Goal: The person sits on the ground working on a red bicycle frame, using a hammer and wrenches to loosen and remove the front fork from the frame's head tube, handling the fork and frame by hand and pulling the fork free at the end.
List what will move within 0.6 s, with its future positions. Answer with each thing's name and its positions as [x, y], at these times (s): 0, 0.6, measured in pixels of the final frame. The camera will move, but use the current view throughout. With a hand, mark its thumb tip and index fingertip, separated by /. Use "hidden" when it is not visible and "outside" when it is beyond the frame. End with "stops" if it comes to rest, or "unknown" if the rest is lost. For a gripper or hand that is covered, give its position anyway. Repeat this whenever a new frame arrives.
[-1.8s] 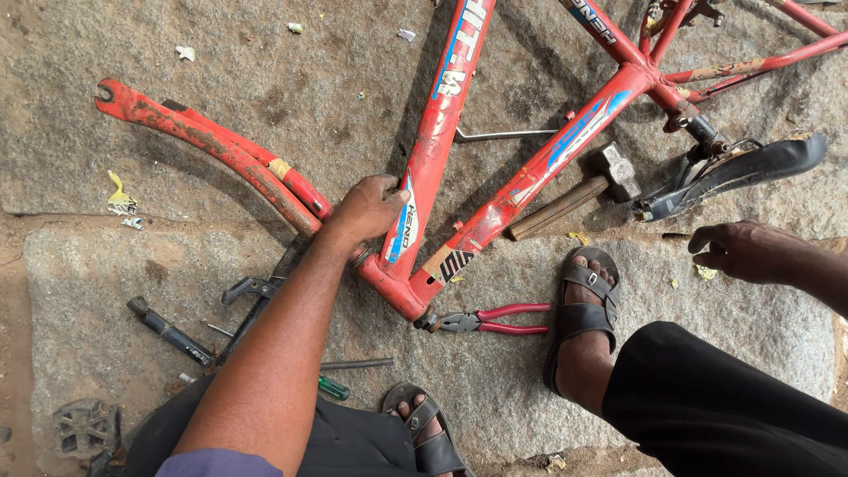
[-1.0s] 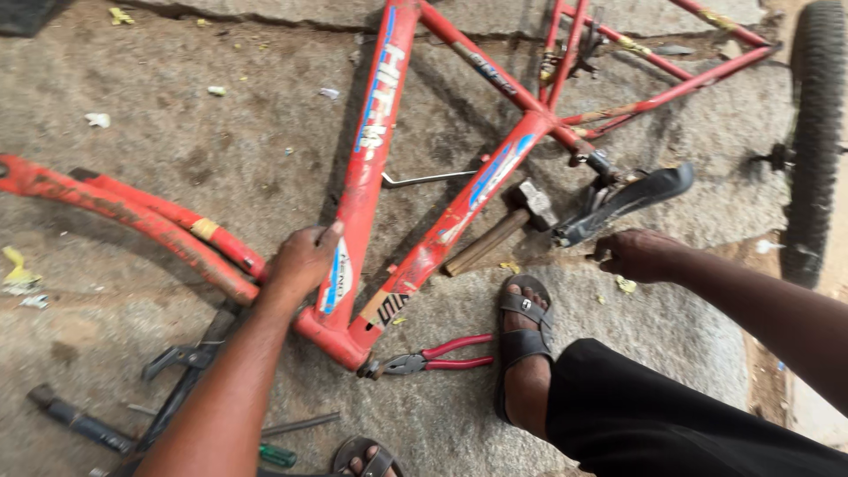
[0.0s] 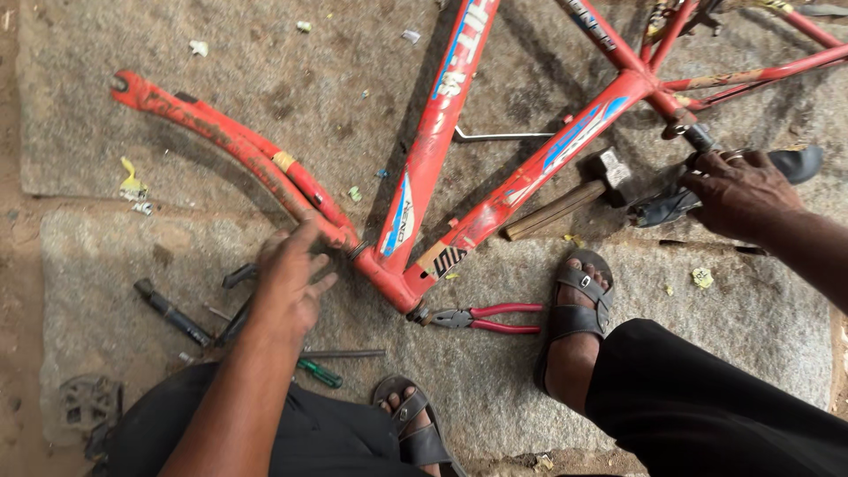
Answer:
left hand: [310, 218]/[297, 228] [340, 179]/[342, 196]
right hand: [693, 207]/[676, 180] [520, 288]/[511, 261]

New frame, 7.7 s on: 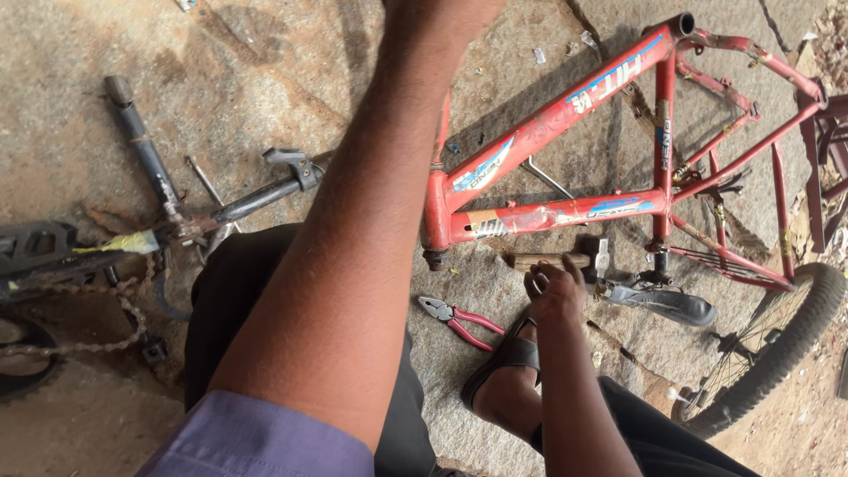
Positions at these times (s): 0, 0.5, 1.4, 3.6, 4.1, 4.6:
right hand: [543, 254]/[557, 241] [526, 239]/[523, 248] [445, 257]/[431, 258] [450, 259]/[434, 240] [441, 264]/[421, 262] [413, 273]/[423, 272]

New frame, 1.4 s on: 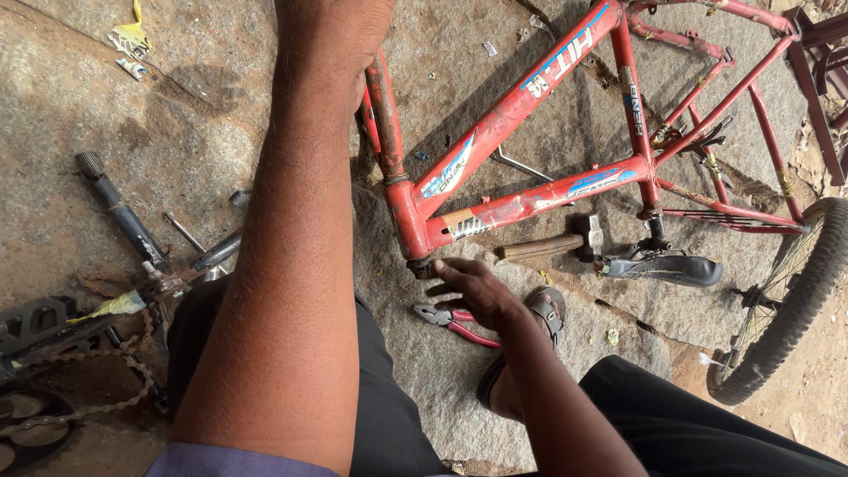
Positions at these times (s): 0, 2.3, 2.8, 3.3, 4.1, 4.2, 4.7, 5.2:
red bicycle frame: [590, 143] [602, 151] hidden hidden [607, 151] stops
red front fork: [382, 113] [388, 115] hidden hidden [349, 17] [350, 17] [342, 4] [340, 1]
right hand: [430, 258]/[420, 262] [437, 259]/[421, 243] [429, 266]/[411, 267] [404, 280]/[416, 277] [401, 278]/[409, 281] [407, 280]/[420, 277] [400, 281]/[411, 273] [404, 279]/[407, 268]

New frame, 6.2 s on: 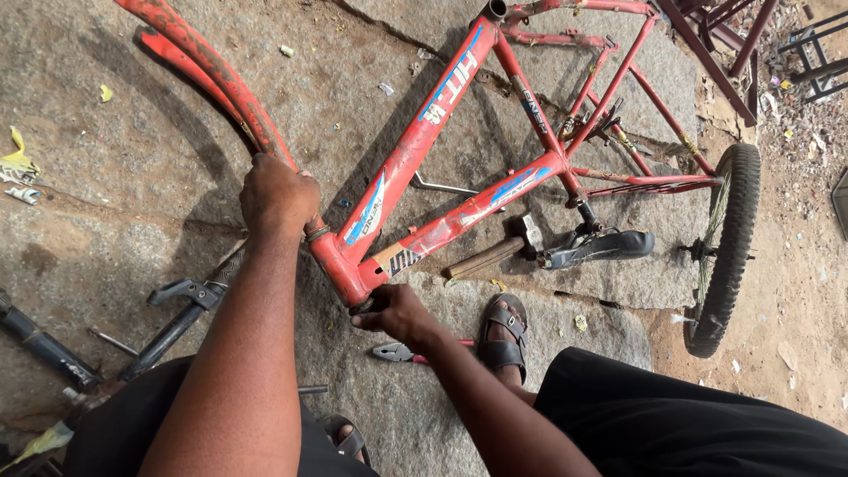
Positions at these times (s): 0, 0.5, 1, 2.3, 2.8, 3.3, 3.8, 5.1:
red front fork: [228, 80] [226, 84] [230, 89] [241, 102] [238, 99] [224, 80] stops
right hand: [348, 318]/[356, 302] [357, 321]/[369, 305] [350, 320]/[355, 310] [356, 327]/[365, 310] [352, 320]/[353, 307] [365, 321]/[372, 308] [360, 319]/[363, 307] [360, 319]/[364, 305]

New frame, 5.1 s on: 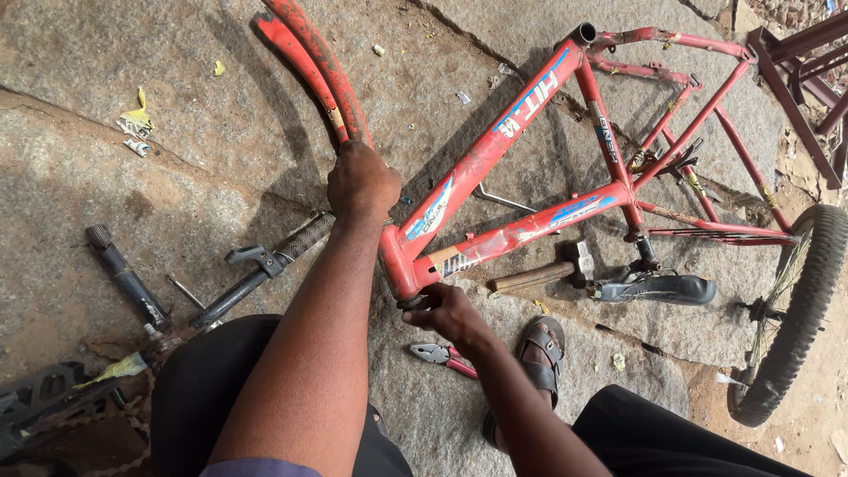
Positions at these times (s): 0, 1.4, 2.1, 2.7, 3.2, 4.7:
red front fork: [325, 77] [319, 73] [351, 84] stops
dark headset nut: [411, 303] [410, 301] [410, 279] stops
left hand: [385, 173]/[354, 156] [385, 168]/[349, 149] [399, 147]/[364, 122] [400, 152]/[369, 136] stops
right hand: [407, 314]/[410, 301] [402, 315]/[408, 307] [406, 290]/[413, 267] [399, 287]/[400, 286] [405, 294]/[428, 284] [418, 282]/[420, 268]

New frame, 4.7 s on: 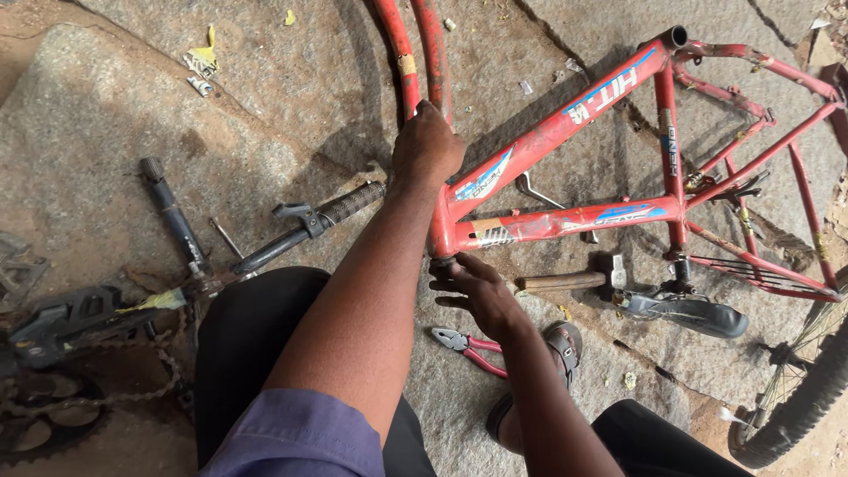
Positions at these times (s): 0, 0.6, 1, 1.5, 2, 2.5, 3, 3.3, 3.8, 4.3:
right hand: [448, 269]/[450, 255] [460, 269]/[442, 266] [463, 271]/[439, 269] [458, 277]/[439, 270] [460, 268]/[442, 267] [462, 262]/[434, 264] [460, 273]/[443, 265] [465, 272]/[446, 267] [458, 277]/[441, 264] [453, 277]/[438, 270]

